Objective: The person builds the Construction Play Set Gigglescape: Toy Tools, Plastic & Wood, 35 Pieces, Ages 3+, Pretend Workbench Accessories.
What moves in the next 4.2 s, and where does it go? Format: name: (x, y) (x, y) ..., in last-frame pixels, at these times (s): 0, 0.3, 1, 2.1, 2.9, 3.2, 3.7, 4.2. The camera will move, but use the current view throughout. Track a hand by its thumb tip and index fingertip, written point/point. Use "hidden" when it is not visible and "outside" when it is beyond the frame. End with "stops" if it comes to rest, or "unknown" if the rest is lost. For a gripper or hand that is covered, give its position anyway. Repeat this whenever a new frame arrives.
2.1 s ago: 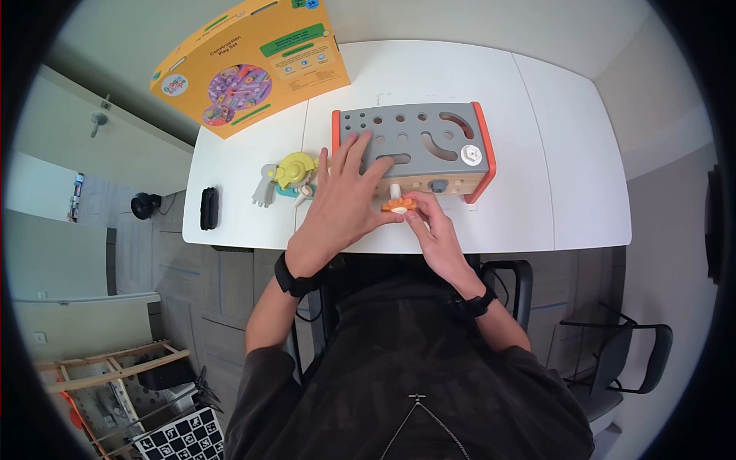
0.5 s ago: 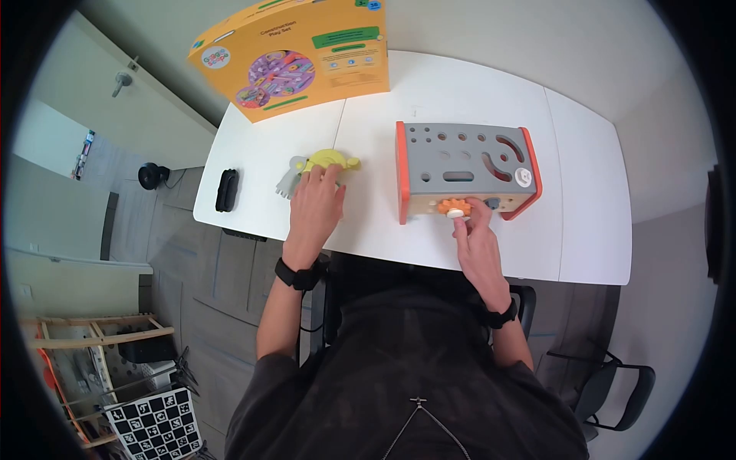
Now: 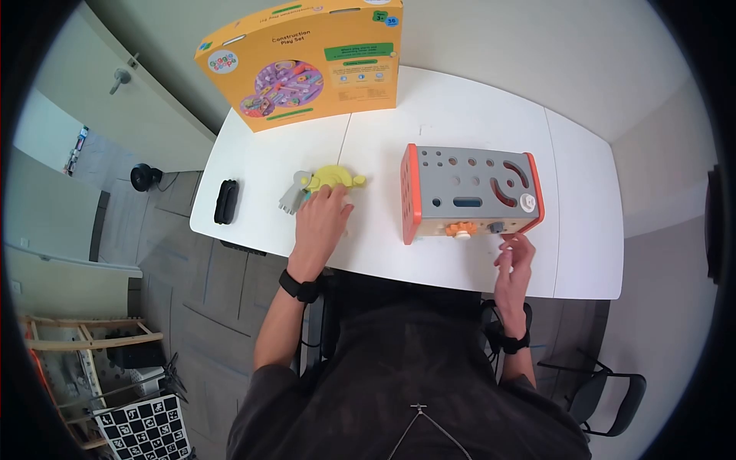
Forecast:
wooden toy toolbox workbench with red ends: (471, 191) (471, 191) (473, 191) (465, 236) (461, 214) (460, 212) (473, 205) (472, 205)
white toy bolt: hidden (385, 172) (403, 165) (404, 237) (404, 228) (404, 228) hidden hidden
white toy nut: hidden hidden (346, 231) (346, 231) (363, 210) (371, 201) (453, 216) (451, 227)
left hand: (348, 208)/(342, 195) (389, 177)/(384, 167) (401, 170)/(403, 170) (388, 222)/(392, 225) (348, 233)/(338, 223) (372, 211)/(364, 195) (452, 224)/(457, 207) (449, 233)/(455, 219)
right hand: (505, 250)/(514, 232) (533, 248)/(538, 234) (506, 239)/(513, 228) (533, 230)/(537, 207) (525, 199)/(521, 183) (524, 195)/(520, 179) (509, 211)/(516, 199) (453, 226)/(450, 232)

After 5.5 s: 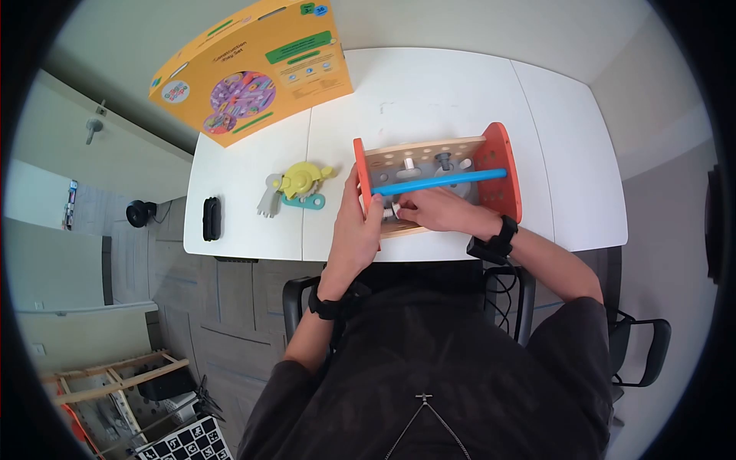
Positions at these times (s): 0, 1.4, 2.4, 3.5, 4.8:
right hand: (401, 215)/(407, 211) (391, 211)/(395, 211) (390, 206)/(387, 204) (387, 216)/(393, 215) (385, 213)/(387, 207)

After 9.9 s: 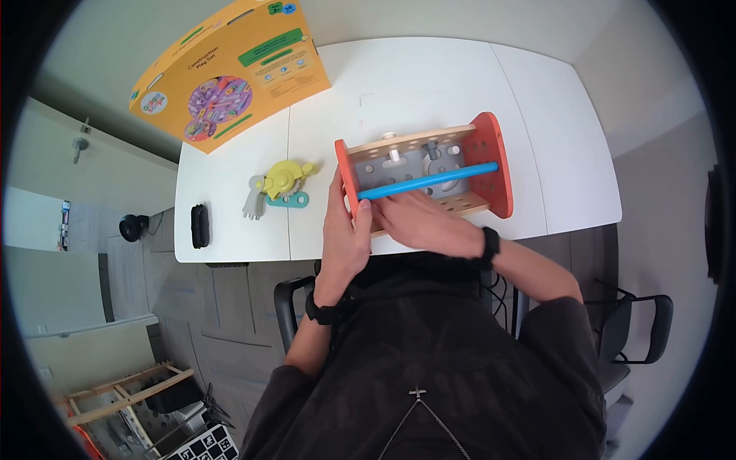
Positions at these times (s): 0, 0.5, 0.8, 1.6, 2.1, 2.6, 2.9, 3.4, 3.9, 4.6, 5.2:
wooden toy toolbox workbench with red ends: (424, 178) (432, 183) (418, 163) (407, 151) (412, 157) (407, 157) (409, 155) (403, 162) stops
yellow-green and gray toy saw: (279, 181) (279, 181) (279, 181) (279, 181) (279, 181) (279, 181) (283, 180) (273, 134) (341, 106) (346, 123) (349, 138)
left hand: (365, 200)/(344, 170) (369, 216)/(350, 177) (361, 212)/(345, 181) (334, 172)/(342, 159) (351, 219)/(327, 183) (353, 226)/(344, 196) (280, 204)/(270, 174) (260, 166)/(248, 145) (336, 119)/(325, 81) (339, 123)/(332, 87) (344, 133)/(330, 93)
right hand: (378, 215)/(377, 209) (517, 172)/(497, 169) (513, 151)/(489, 158) (492, 146)/(477, 155) (492, 193)/(487, 172) (468, 200)/(466, 199) (477, 191)/(475, 175) (509, 124)/(500, 95) (370, 114)/(351, 85) (361, 118)/(341, 91) (359, 128)/(341, 96)

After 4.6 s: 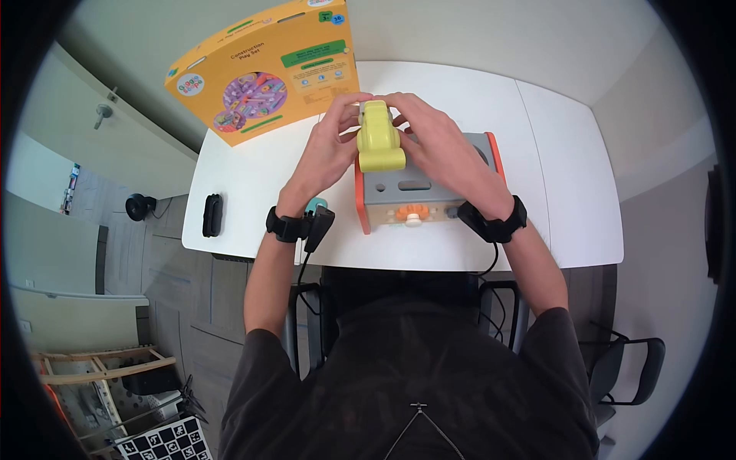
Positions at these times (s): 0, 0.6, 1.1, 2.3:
teal strip with holes: (316, 204) (316, 204) (309, 204) (380, 195)
left hand: (372, 134)/(370, 99) (375, 144)/(367, 105) (294, 207)/(304, 184) (367, 201)/(370, 180)
right hand: (394, 132)/(381, 104) (391, 141)/(379, 109) (403, 148)/(382, 105) (406, 192)/(403, 171)

